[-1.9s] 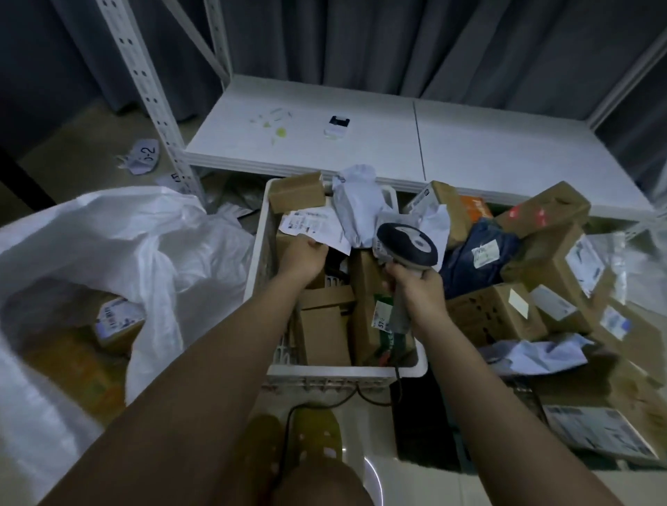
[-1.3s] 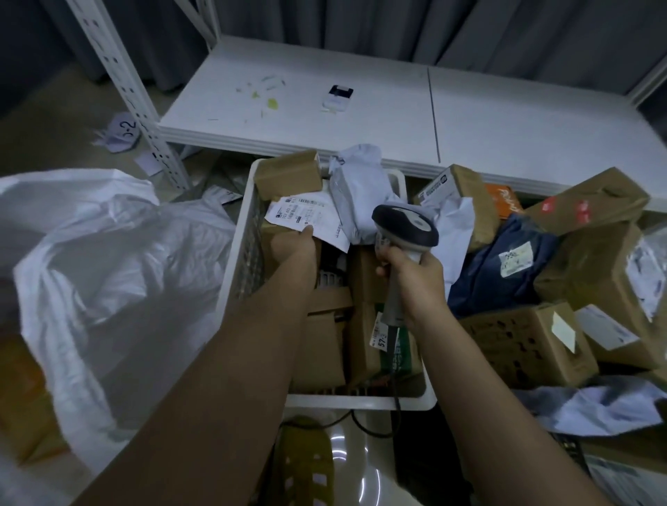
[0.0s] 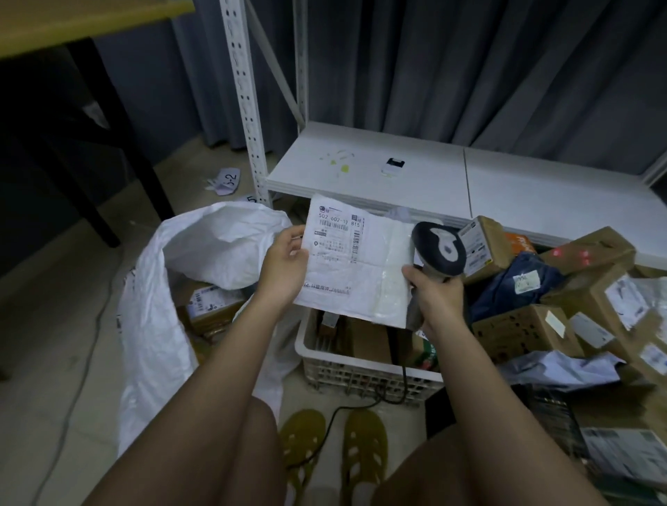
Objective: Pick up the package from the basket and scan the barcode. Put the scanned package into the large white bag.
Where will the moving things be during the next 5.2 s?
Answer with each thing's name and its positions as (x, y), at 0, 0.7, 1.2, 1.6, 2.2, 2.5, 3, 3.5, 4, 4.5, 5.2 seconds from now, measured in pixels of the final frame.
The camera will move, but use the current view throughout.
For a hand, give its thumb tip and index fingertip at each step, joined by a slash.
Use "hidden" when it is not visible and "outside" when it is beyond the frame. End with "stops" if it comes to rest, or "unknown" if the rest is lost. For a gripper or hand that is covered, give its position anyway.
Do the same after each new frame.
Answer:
handheld barcode scanner: (437, 257) (410, 274) (406, 281) (417, 270) (289, 219) (281, 227) (298, 213) (290, 204) (297, 189) (299, 193) (323, 220)
large white woven bag: (193, 308) (193, 308) (193, 308) (193, 308) (193, 308) (240, 325) (223, 315) (214, 310) (207, 299) (200, 294) (208, 280)
flat white mailer envelope: (354, 261) (365, 264) (365, 257) (352, 239) (128, 249) (202, 270) (210, 228) (214, 281) (218, 276) (237, 245) (241, 266)
left hand: (301, 248)/(309, 228) (335, 256)/(334, 249) (338, 254)/(338, 247) (315, 243)/(314, 235) (62, 254)/(61, 242) (162, 255)/(171, 253) (170, 222)/(175, 227) (191, 258)/(193, 267) (192, 283)/(200, 284) (205, 235)/(209, 234) (242, 253)/(217, 229)
right hand: (403, 268)/(418, 260) (391, 291)/(399, 291) (383, 304)/(396, 314) (385, 290)/(396, 288) (257, 233)/(292, 229) (272, 259)/(283, 240) (280, 242)/(286, 236) (272, 234)/(280, 222) (284, 217)/(288, 218) (286, 216)/(289, 209) (303, 235)/(311, 231)

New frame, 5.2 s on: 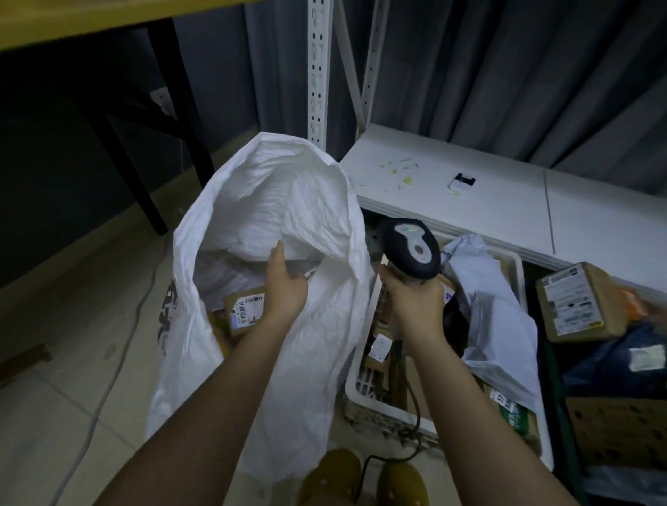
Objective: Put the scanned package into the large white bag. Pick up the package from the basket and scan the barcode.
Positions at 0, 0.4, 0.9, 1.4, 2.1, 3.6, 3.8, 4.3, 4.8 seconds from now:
handheld barcode scanner: (411, 252) (548, 317) (603, 356) (618, 351) (537, 295) (549, 297) (545, 315) (540, 333) (555, 298)
grey poly mailer labeled 010: (502, 342) (502, 342) (518, 349) (512, 320) (443, 332) (439, 304) (427, 291) (424, 290) (369, 239)
left hand: (303, 271)/(277, 240) (414, 284)/(426, 269) (512, 377)/(485, 348) (502, 287)/(493, 289) (449, 314)/(417, 271) (451, 336)/(434, 306) (443, 328)/(426, 303) (441, 327)/(431, 306) (393, 279)/(366, 257)
right hand: (382, 267)/(393, 262) (512, 328)/(521, 325) (575, 373)/(588, 381) (585, 348)/(593, 339) (498, 303)/(502, 299) (515, 311)/(537, 298) (512, 330)/(521, 335) (502, 352)/(515, 339) (509, 300)/(509, 313)

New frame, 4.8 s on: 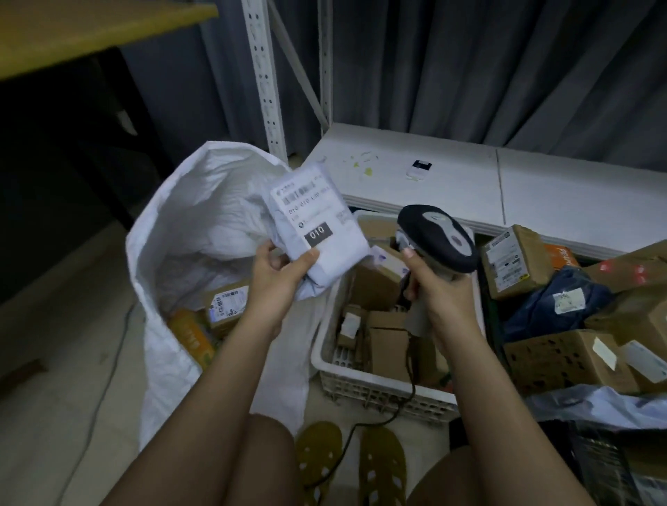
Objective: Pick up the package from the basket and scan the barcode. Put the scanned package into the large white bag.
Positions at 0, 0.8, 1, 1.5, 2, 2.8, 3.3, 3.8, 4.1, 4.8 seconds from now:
handheld barcode scanner: (437, 245) (401, 243) (409, 248) (472, 264) (467, 260) (464, 309) (505, 347) (469, 353) (441, 360) (427, 382)
grey poly mailer labeled 010: (311, 224) (220, 301) stops
cardboard box with white and purple tape: (379, 276) (379, 276) (379, 276) (380, 271) (381, 276) (392, 273) (414, 284) (381, 298) (346, 264) (325, 244)
left hand: (313, 249)/(293, 235) (244, 251)/(228, 226) (290, 237)/(289, 221) (406, 269)/(372, 248) (406, 278)/(371, 241) (426, 312)/(362, 238) (431, 362)/(369, 268) (357, 347)/(328, 305) (336, 319)/(300, 280) (312, 315)/(266, 260)
right hand: (401, 252)/(407, 264) (376, 245)/(386, 246) (385, 250)/(391, 261) (449, 265)/(455, 281) (446, 262)/(450, 271) (432, 305)/(444, 311) (445, 331)/(448, 328) (419, 369)/(446, 350) (414, 385)/(419, 383) (392, 406)/(411, 438)

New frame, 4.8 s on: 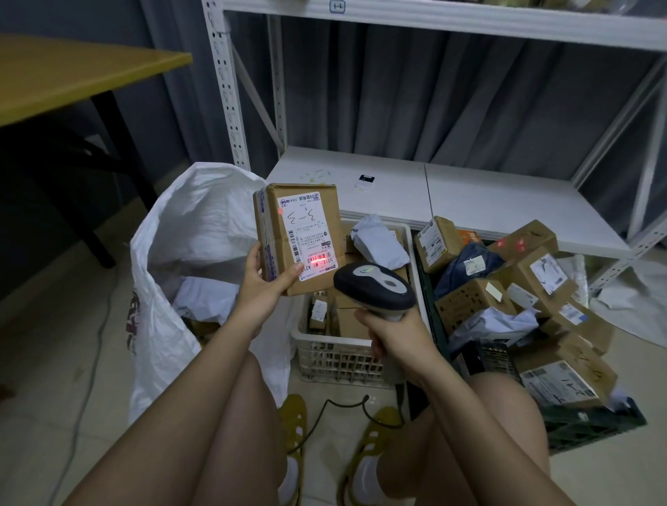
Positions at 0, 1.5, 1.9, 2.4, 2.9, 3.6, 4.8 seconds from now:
handheld barcode scanner: (376, 292) (284, 192) (296, 208) (401, 227) (410, 238) (416, 218) (381, 248)
large white woven bag: (206, 287) (226, 288) (228, 295) (210, 290) stops
cardboard box with white and purple tape: (299, 236) (221, 240) (197, 260) stops
grey poly mailer labeled 231: (379, 242) (379, 242) (379, 242) (379, 242) (375, 238) (366, 246) (343, 297)
left hand: (302, 264)/(262, 239) (216, 253)/(204, 227) (233, 249)/(234, 239) (328, 220)/(328, 212) (395, 259)/(381, 258) (344, 222)/(349, 229) (348, 291)/(347, 248)
right hand: (357, 312)/(369, 325) (274, 219)/(278, 219) (275, 220)/(285, 217) (381, 235)/(387, 237) (397, 243)/(399, 244) (384, 233)/(401, 223) (370, 274)/(374, 262)

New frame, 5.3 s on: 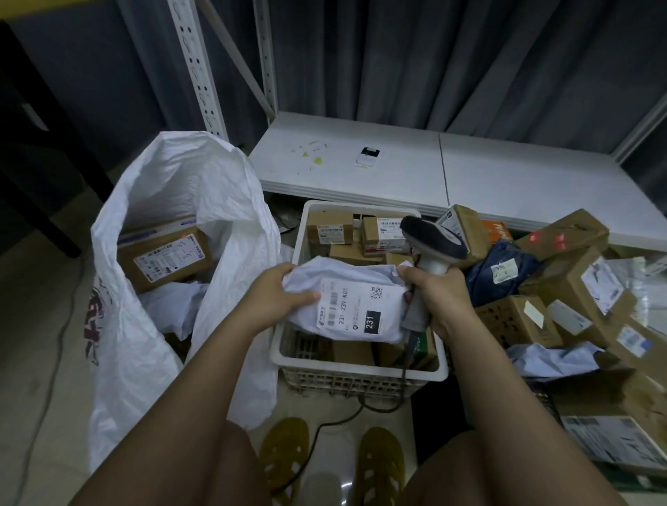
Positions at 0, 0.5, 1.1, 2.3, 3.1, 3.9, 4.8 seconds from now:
handheld barcode scanner: (431, 248) (373, 257) (405, 240) (339, 232) (349, 228) (420, 248) (408, 255)
grey poly mailer labeled 231: (349, 300) (341, 317) (316, 259) (193, 224) (215, 246) (225, 238) (225, 238)
left hand: (321, 293)/(311, 276) (336, 282)/(336, 278) (316, 274)/(296, 253) (202, 246)/(144, 230) (202, 264)/(181, 233) (358, 287)/(337, 271) (365, 308)/(350, 298)
right hand: (399, 268)/(407, 265) (352, 293)/(360, 271) (380, 247)/(391, 245) (310, 253)/(320, 254) (328, 244)/(334, 254) (400, 260)/(405, 267) (393, 266)/(396, 268)

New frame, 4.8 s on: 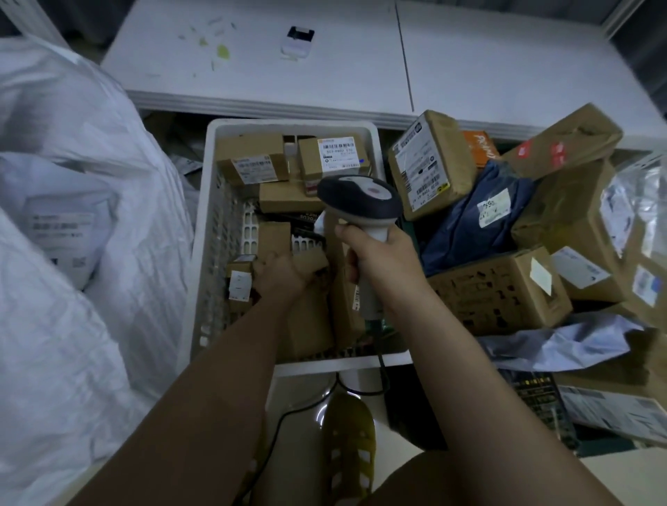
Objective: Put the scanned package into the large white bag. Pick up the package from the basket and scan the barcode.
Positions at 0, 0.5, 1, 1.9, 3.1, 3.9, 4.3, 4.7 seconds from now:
handheld barcode scanner: (361, 207) (375, 194) (310, 201) (281, 205) (279, 291) (198, 139) (154, 126) outside
large white woven bag: (78, 266) (78, 266) (78, 266) (78, 266) (78, 266) (62, 279) (57, 271) outside
small narrow cardboard box with white label: (304, 265) (212, 198) (129, 236) (169, 255) (153, 280) outside outside outside
left hand: (311, 271)/(291, 257) (209, 213)/(182, 186) (121, 224)/(115, 200) (202, 281)/(169, 231) (158, 286)/(151, 239) (48, 190)/outside (19, 220)/outside (26, 287)/outside
right hand: (339, 227)/(344, 229) (311, 201)/(332, 198) (210, 263)/(242, 219) (217, 258)/(234, 240) (262, 346)/(256, 300) (150, 167)/(192, 165) (123, 163)/(145, 157) outside

